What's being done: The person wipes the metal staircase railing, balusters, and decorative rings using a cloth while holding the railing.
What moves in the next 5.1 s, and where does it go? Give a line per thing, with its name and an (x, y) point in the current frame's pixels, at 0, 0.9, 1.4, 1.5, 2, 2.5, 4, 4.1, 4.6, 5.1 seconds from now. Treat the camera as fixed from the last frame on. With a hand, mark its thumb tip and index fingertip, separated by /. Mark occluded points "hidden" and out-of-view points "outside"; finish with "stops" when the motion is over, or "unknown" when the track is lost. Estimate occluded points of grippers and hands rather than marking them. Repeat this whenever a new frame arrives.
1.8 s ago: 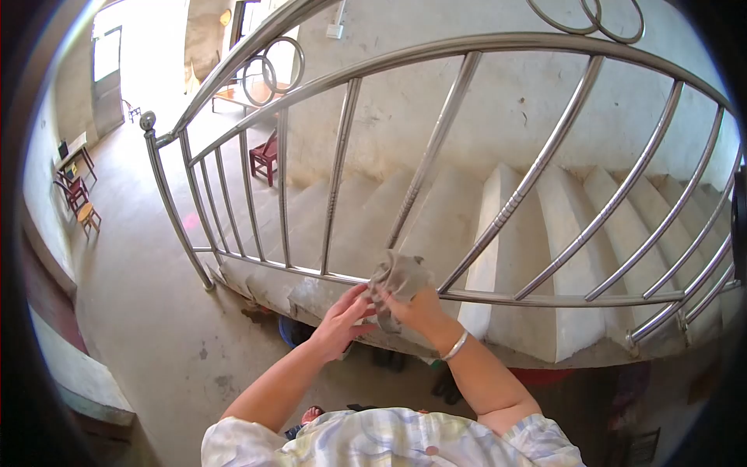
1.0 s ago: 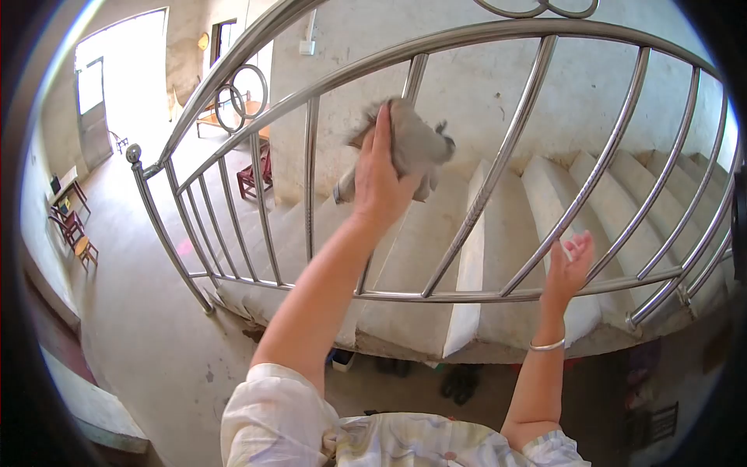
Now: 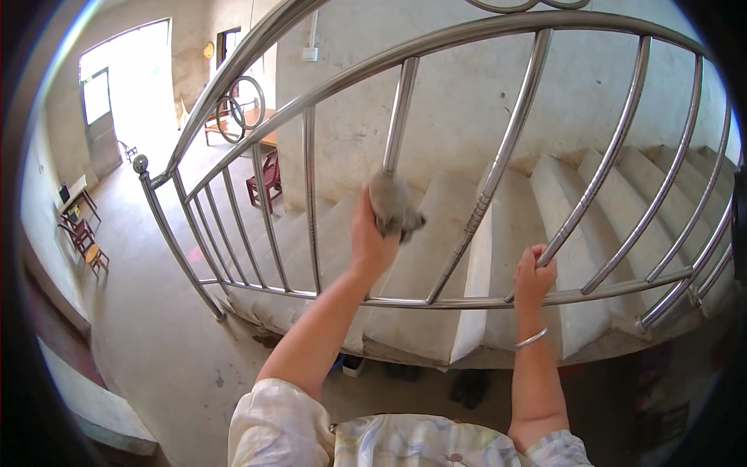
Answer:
grey cleaning cloth: (394, 207) (319, 240) (315, 214) (316, 183) (320, 295) (259, 168) (287, 265) (286, 248) (316, 189) (322, 265)
left hand: (393, 225)/(374, 184) (326, 244)/(311, 228) (320, 219)/(304, 198) (324, 191)/(303, 164) (319, 298)/(312, 289) (267, 180)/(251, 165) (291, 267)/(276, 252) (292, 251)/(277, 235) (320, 202)/(298, 177) (326, 267)/(315, 256)

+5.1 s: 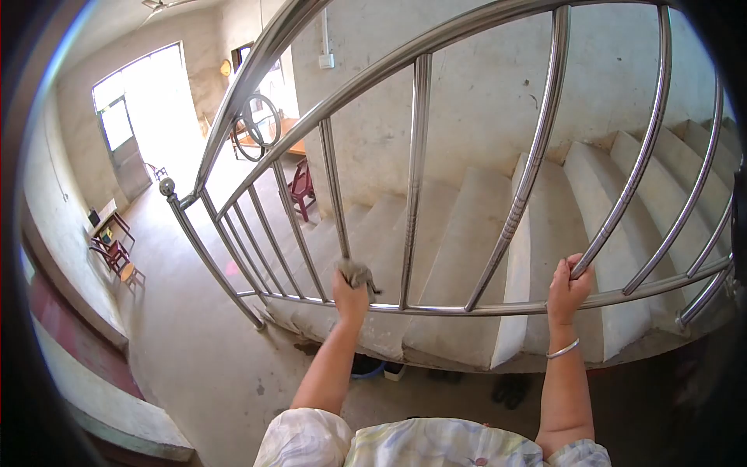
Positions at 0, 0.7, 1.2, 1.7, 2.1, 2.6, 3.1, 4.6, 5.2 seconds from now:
grey cleaning cloth: (357, 276) (353, 276) (410, 137) (409, 275) (417, 194) (408, 278) (436, 246) (533, 141) (550, 256)
left hand: (361, 277)/(350, 267) (358, 281)/(348, 267) (426, 169)/(402, 126) (416, 282)/(402, 259) (428, 207)/(405, 184) (414, 283)/(403, 265) (451, 262)/(439, 236) (540, 195)/(554, 127) (540, 285)/(559, 240)
right hand: (563, 261)/(568, 263) (564, 260)/(569, 263) (562, 261)/(568, 263) (562, 260)/(568, 262) (561, 261)/(568, 263) (561, 261)/(568, 261) (567, 277)/(584, 269) (560, 287)/(575, 292) (560, 289)/(570, 293)

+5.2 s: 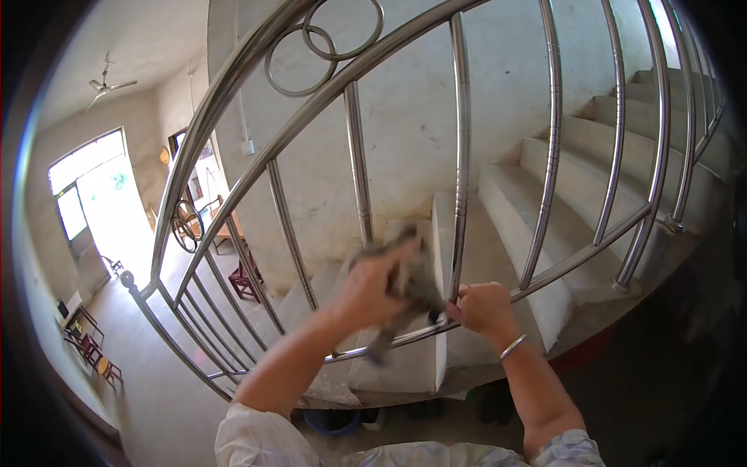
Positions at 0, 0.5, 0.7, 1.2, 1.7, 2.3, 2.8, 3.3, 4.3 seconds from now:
grey cleaning cloth: (406, 280) (463, 96) (464, 216) (465, 90) (451, 278) (455, 175) (365, 204) (358, 219) (381, 334)
left hand: (405, 306)/(412, 266) (482, 106)/(453, 95) (475, 221)/(458, 196) (484, 101)/(464, 84) (460, 278)/(454, 257) (470, 194)/(458, 166) (383, 228)/(353, 197) (374, 235)/(342, 207) (390, 334)/(378, 314)

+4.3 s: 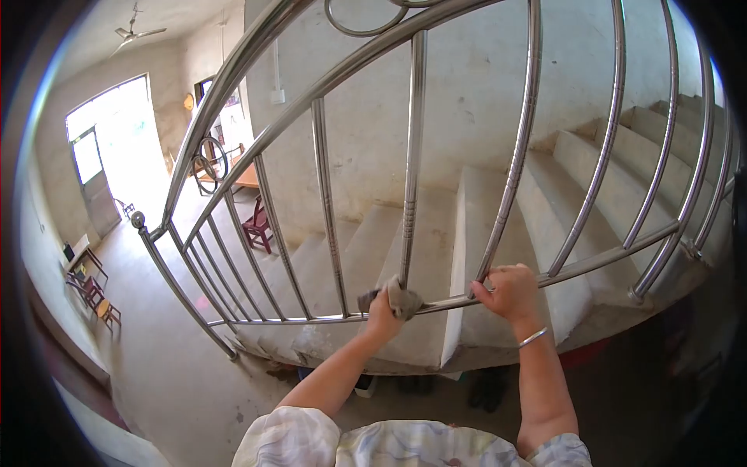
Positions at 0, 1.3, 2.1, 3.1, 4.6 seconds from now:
grey cleaning cloth: (397, 300) (336, 260) (312, 283) (294, 268) (284, 312)
left hand: (407, 301)/(397, 279) (341, 267)/(330, 254) (318, 287)/(308, 275) (303, 271)/(299, 264) (289, 310)/(282, 303)

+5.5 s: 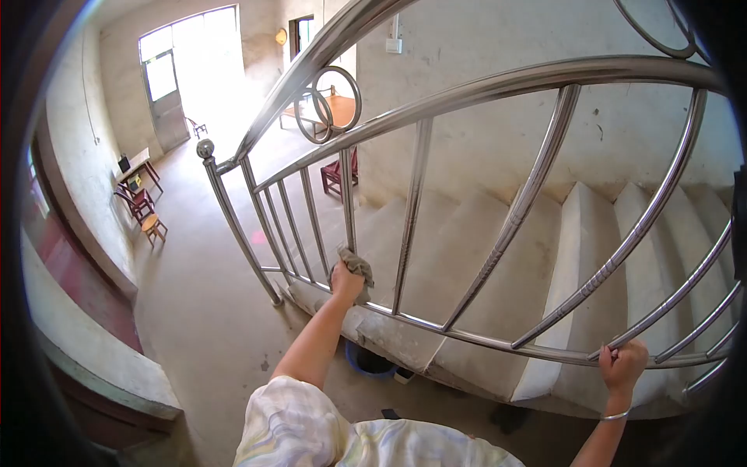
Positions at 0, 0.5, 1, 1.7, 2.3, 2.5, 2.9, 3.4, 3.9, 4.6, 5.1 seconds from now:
grey cleaning cloth: (356, 269) (360, 294) (297, 188) (330, 267) (326, 254) (333, 292) (320, 246) (332, 280) (312, 217) (338, 247) (351, 232)
left hand: (358, 272)/(353, 263) (361, 298)/(354, 289) (301, 197)/(290, 174) (333, 262)/(330, 254) (335, 256)/(327, 250) (339, 285)/(332, 280) (322, 246)/(318, 235) (331, 281)/(329, 272) (311, 221)/(306, 200) (337, 246)/(338, 234) (359, 231)/(351, 223)

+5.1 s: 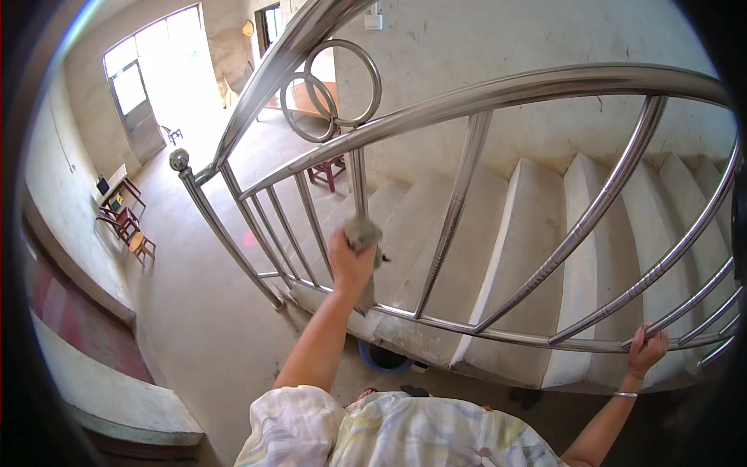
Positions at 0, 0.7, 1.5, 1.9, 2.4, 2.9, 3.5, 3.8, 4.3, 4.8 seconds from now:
grey cleaning cloth: (363, 239) (359, 218) (375, 300) (449, 174) (427, 308) (454, 234) (423, 317) (433, 316) (626, 185) (488, 331)
left hand: (372, 237)/(361, 228) (366, 227)/(353, 208) (389, 301)/(382, 294) (470, 211)/(456, 167) (429, 315)/(428, 299) (470, 273)/(471, 240) (423, 335)/(424, 322) (440, 320)/(435, 309) (620, 235)/(629, 204) (481, 346)/(489, 336)

